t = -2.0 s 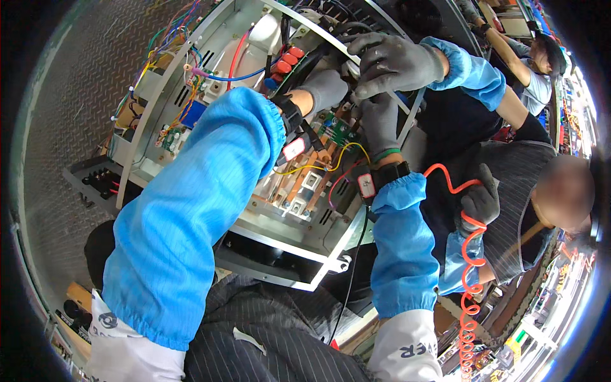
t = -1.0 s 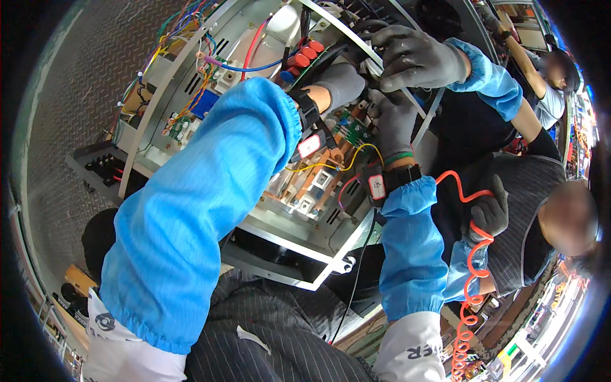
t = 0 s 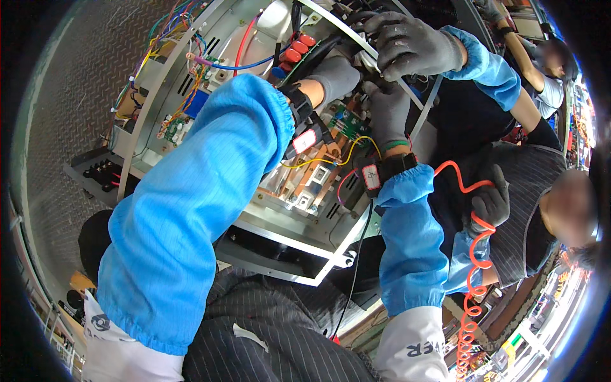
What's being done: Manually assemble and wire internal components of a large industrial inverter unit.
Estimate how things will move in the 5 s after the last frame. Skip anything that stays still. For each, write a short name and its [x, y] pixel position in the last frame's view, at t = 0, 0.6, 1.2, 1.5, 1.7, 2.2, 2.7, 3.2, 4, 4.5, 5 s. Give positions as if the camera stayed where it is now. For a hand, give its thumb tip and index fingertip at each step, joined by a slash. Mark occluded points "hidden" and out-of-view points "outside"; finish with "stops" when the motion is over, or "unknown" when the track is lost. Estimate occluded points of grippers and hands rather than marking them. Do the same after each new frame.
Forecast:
thick black cable: [323, 46] [327, 49] [327, 49] [328, 49] [324, 51] [326, 51] [323, 46] [322, 47] [330, 53] [335, 57] [334, 51]
left hand: [353, 73]/[348, 80] [361, 77]/[357, 80] [361, 77]/[356, 83] [362, 78]/[355, 87] [361, 74]/[356, 77] [360, 78]/[357, 87] [360, 72]/[355, 81] [359, 80]/[350, 83] [360, 86]/[360, 81] [373, 89]/[362, 82] [385, 90]/[367, 89]
right hand: [365, 84]/[371, 82] [379, 89]/[380, 83] [373, 86]/[377, 89] [373, 85]/[377, 83] [373, 89]/[377, 87] [377, 89]/[380, 88] [376, 90]/[380, 86] [392, 82]/[386, 71] [381, 93]/[387, 80] [387, 96]/[383, 88] [387, 106]/[387, 93]

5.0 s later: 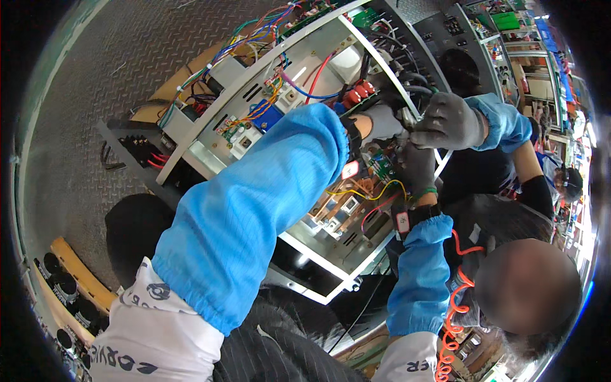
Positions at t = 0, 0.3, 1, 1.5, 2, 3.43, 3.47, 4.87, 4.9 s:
thick black cable: [375, 98] [380, 102] [379, 102] [371, 101] [379, 99] [374, 95] [371, 95] [362, 97] [364, 97]
left hand: [410, 142]/[395, 138] [406, 139]/[388, 126] [394, 135]/[389, 128] [400, 124]/[404, 128] [400, 117]/[406, 121] [368, 129]/[364, 129] [367, 129]/[363, 129] [357, 136]/[361, 137] [358, 136]/[363, 137]
right hand: [408, 155]/[411, 144] [397, 147]/[396, 137] [389, 144]/[387, 142] [390, 141]/[389, 137] [393, 137]/[389, 134] [389, 140]/[394, 144] [387, 140]/[392, 143] [375, 139]/[382, 140] [376, 139]/[382, 140]

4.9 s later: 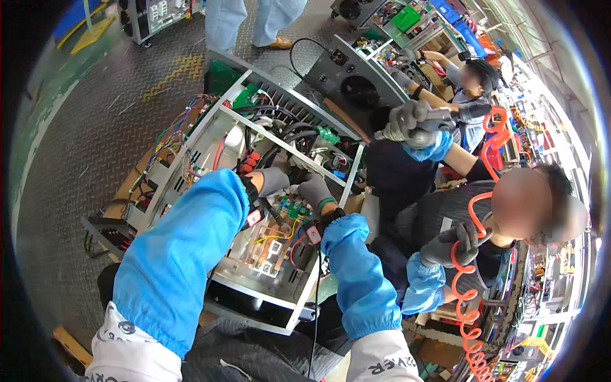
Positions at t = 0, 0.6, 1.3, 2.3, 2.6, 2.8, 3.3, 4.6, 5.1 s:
left hand: [275, 191]/[281, 190] [307, 182]/[295, 191] [304, 181]/[292, 188] [305, 180]/[294, 186] [305, 181]/[293, 187] [305, 182]/[293, 186] [301, 178]/[291, 184] [303, 179]/[295, 182] [305, 176]/[296, 183]
right hand: [290, 187]/[297, 186] [298, 189]/[302, 188] [320, 191]/[319, 184] [326, 191]/[329, 186] [325, 191]/[328, 185] [324, 190]/[328, 187] [316, 187]/[314, 188] [329, 191]/[330, 191] [326, 194]/[330, 188]

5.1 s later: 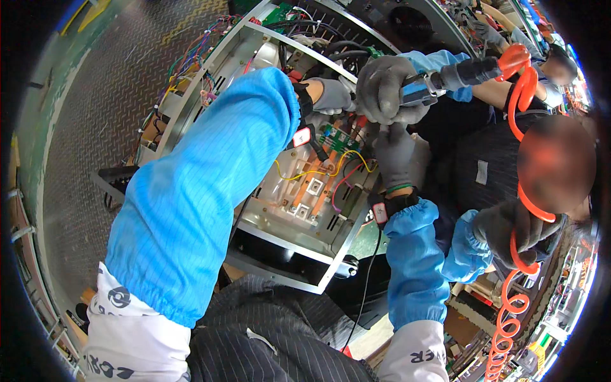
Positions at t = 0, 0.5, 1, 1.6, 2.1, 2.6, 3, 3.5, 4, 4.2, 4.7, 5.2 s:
thick black cable: [313, 73] [310, 72] [309, 71] [316, 76] [298, 96] stops
left hand: [354, 104]/[343, 111] [353, 104]/[344, 111] [351, 106]/[343, 113] [333, 107]/[334, 104] [175, 122]/[193, 117] [111, 252]/[112, 249] [168, 317]/[169, 316] [200, 342]/[200, 340] [134, 306]/[123, 295] [162, 300]/[161, 273] [155, 287]/[168, 267] [144, 292]/[158, 271]
right hand: [379, 126]/[384, 120] [380, 127]/[385, 122] [380, 124]/[383, 120] [374, 119]/[375, 118] [341, 190]/[335, 173] [269, 277]/[261, 254] [273, 279]/[257, 253] [278, 279]/[259, 255] [281, 275]/[276, 263] [279, 273]/[280, 264] [272, 277]/[271, 270] [259, 267]/[261, 260]

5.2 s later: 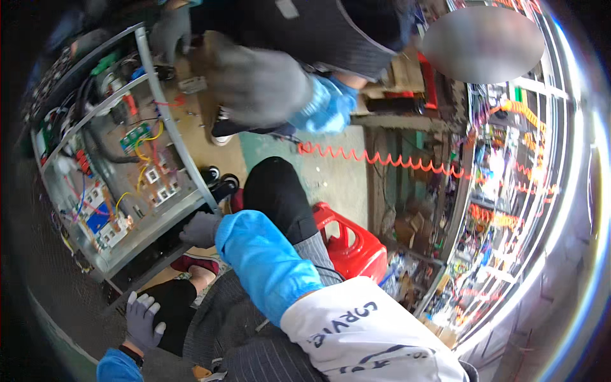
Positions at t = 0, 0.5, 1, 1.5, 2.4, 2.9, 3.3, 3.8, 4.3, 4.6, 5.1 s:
left hand: [165, 327]/[156, 310] [208, 339]/[205, 321] [259, 340]/[253, 325] [298, 333]/[291, 321] [283, 303]/[273, 297] [281, 311]/[270, 313] [336, 319]/[333, 318] [338, 308]/[334, 307] stops
right hand: [196, 241]/[193, 236] [196, 240]/[195, 234] [196, 237]/[193, 232] [193, 234]/[191, 229] [319, 284]/[307, 284] [332, 270]/[322, 271] [336, 279]/[330, 281] [329, 278]/[322, 281] [316, 319]/[309, 324] stops

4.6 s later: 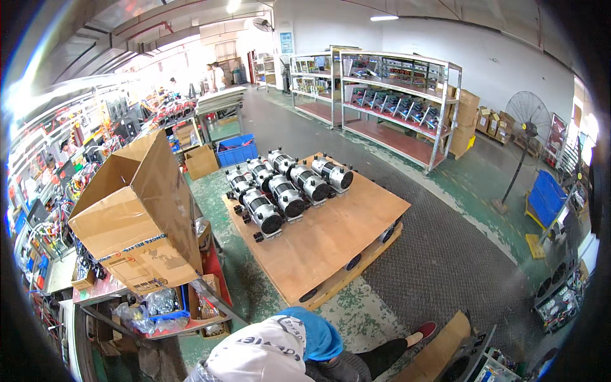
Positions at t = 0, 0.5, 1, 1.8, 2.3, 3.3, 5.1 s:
right hand: [371, 381]/[376, 374] outside/[376, 376] outside/[377, 377] outside/[380, 380] outside outside outside

